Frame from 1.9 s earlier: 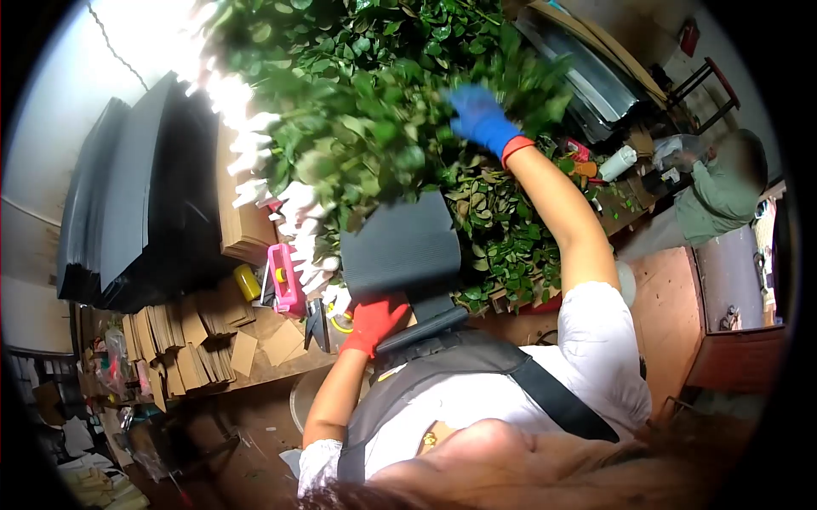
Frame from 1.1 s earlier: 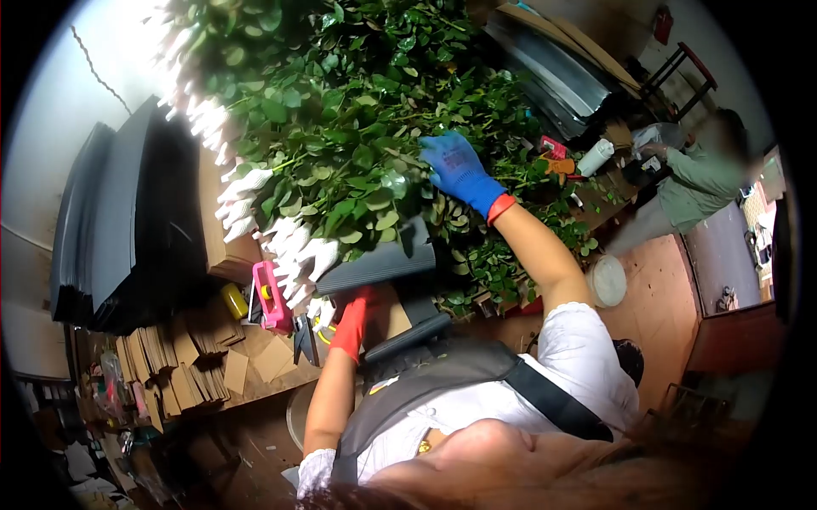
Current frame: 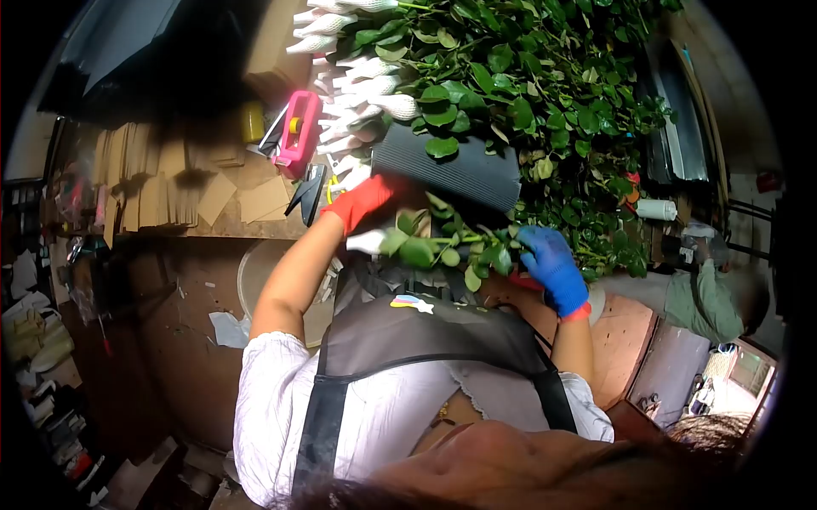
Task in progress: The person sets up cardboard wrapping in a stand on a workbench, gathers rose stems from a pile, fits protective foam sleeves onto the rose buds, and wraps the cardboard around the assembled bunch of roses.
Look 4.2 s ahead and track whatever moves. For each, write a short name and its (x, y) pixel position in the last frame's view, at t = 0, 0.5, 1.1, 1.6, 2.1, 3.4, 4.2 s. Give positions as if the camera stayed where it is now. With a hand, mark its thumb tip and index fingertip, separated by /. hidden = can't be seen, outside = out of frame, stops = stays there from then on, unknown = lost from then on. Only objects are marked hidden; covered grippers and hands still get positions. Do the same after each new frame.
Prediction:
dark gray corrugated wrapping sheet: (446, 178) (440, 192) (438, 193) (449, 152) (444, 185) (447, 183) (427, 183)
leafy rose stem: (492, 241) (509, 234) (500, 233) (500, 233) (500, 233) hidden hidden
left hand: (406, 200)/(414, 193) (413, 233)/(412, 215) (410, 236)/(409, 212) (408, 235)/(410, 216) (412, 228)/(415, 207) (369, 209)/(365, 196) (414, 232)/(414, 216)
right hand: (525, 253)/(513, 232) (514, 236)/(513, 214) (532, 196)/(528, 175) (508, 153)/(504, 135) (527, 147)/(528, 127) (411, 222)/(414, 207) (461, 233)/(451, 222)

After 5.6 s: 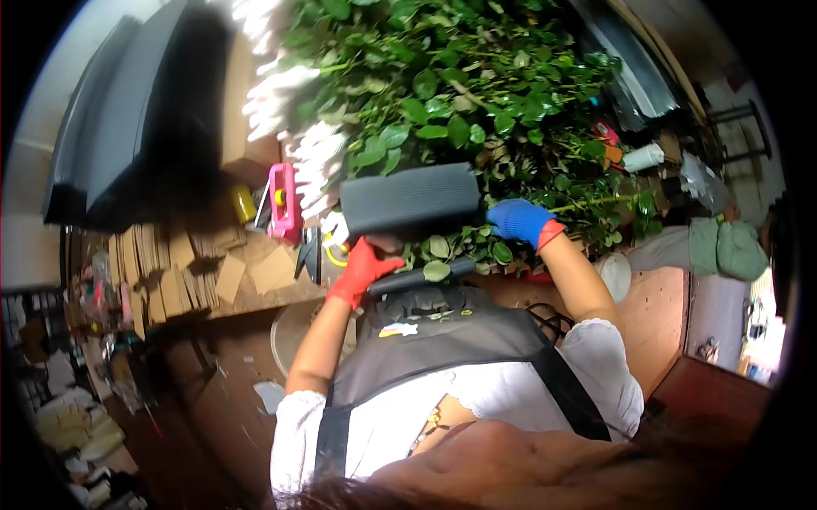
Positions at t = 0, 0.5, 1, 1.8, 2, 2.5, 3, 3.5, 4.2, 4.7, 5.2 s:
leafy rose stem: hidden (461, 100) (476, 41) (500, 210) (492, 230) (506, 227) (508, 229) hidden hidden hidden hidden
leafy rose stem: hidden hidden hidden hidden hidden hidden (461, 64) (460, 25) (571, 82) (507, 200) hidden
left hand: (402, 263)/(389, 234) (404, 265)/(402, 243) (405, 269)/(403, 243) (398, 246)/(391, 226) (395, 253)/(386, 224) (398, 251)/(390, 228) (398, 253)/(396, 229) (401, 252)/(401, 234) (403, 236)/(393, 217) (397, 236)/(391, 223) (398, 237)/(398, 224)
right hand: (498, 228)/(497, 223) (504, 167)/(505, 156) (510, 56)/(505, 33) (564, 216)/(548, 194) (519, 232)/(502, 216) (522, 208)/(512, 198) (503, 111)/(501, 94) (491, 32)/(474, 17) (630, 127)/(626, 106) (524, 206)/(516, 193) (519, 131)/(516, 111)

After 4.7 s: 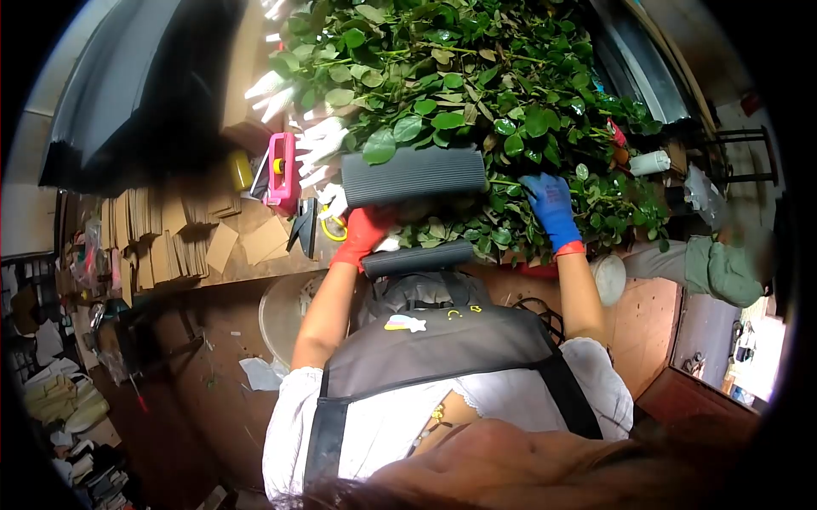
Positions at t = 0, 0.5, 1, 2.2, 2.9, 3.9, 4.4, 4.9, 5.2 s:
leafy rose stem: hidden (458, 51) outside (495, 208) hidden hidden hidden hidden hidden
white foam net bud sleeves: hidden hidden hidden (389, 221) hidden hidden (382, 227) (386, 229) (344, 238)
left hand: (396, 212)/(390, 198) (396, 213)/(397, 200) (393, 215)/(393, 201) (401, 219)/(394, 195) (380, 201)/(380, 198) (365, 206)/(370, 207) (365, 203)/(365, 201) (366, 200)/(377, 202) (338, 226)/(342, 226)
right hand: (527, 193)/(520, 179) (531, 114)/(529, 94) (602, 24)/(607, 6) (421, 227)/(423, 207) (415, 193)/(419, 172) (414, 195)/(416, 175) (404, 197)/(408, 176) (412, 200)/(415, 180) (414, 204)/(416, 185)

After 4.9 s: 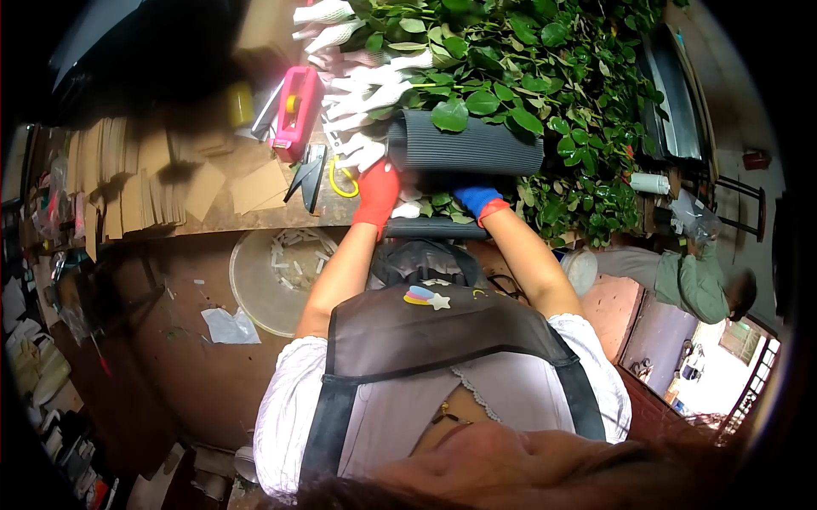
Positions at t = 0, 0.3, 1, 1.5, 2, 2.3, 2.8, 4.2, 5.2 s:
white foam net bud sleeves: (406, 194) (360, 197) (360, 187) (389, 188) (363, 204) (393, 201) (302, 239) hidden hidden
left hand: (391, 159)/(400, 163) (358, 183)/(360, 184) (356, 180)/(354, 183) (400, 186)/(397, 187) (380, 202)/(366, 202) (406, 206)/(399, 210) (309, 244)/(298, 236) (413, 200)/(401, 176) (410, 181)/(400, 167)
right hand: (437, 167)/(441, 147) (442, 173)/(444, 153) (438, 176)/(445, 155) (422, 184)/(424, 167) (426, 207)/(427, 185) (429, 211)/(422, 190) (402, 194)/(399, 194) (410, 182)/(414, 157) (420, 174)/(426, 150)

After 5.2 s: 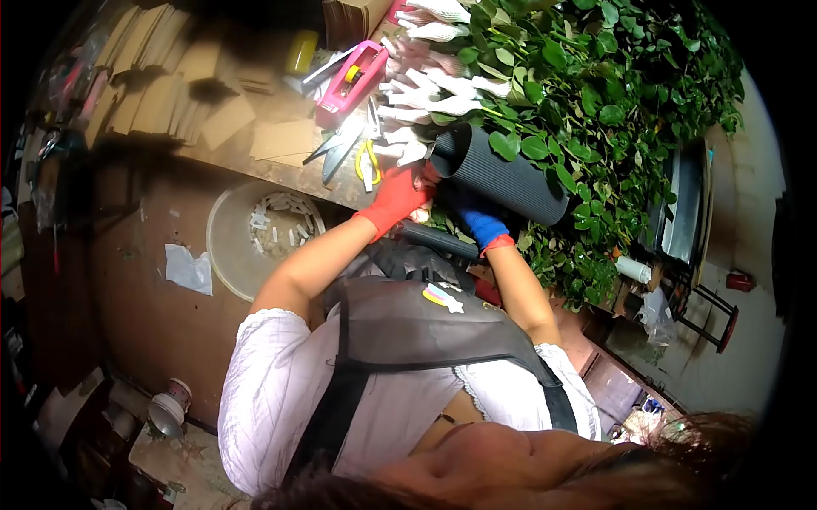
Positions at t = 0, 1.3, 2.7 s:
left hand: (437, 190)/(430, 174) (430, 182)/(426, 178) (417, 175)/(420, 165)
right hand: (444, 187)/(456, 168) (441, 174)/(456, 162) (472, 227)/(468, 215)

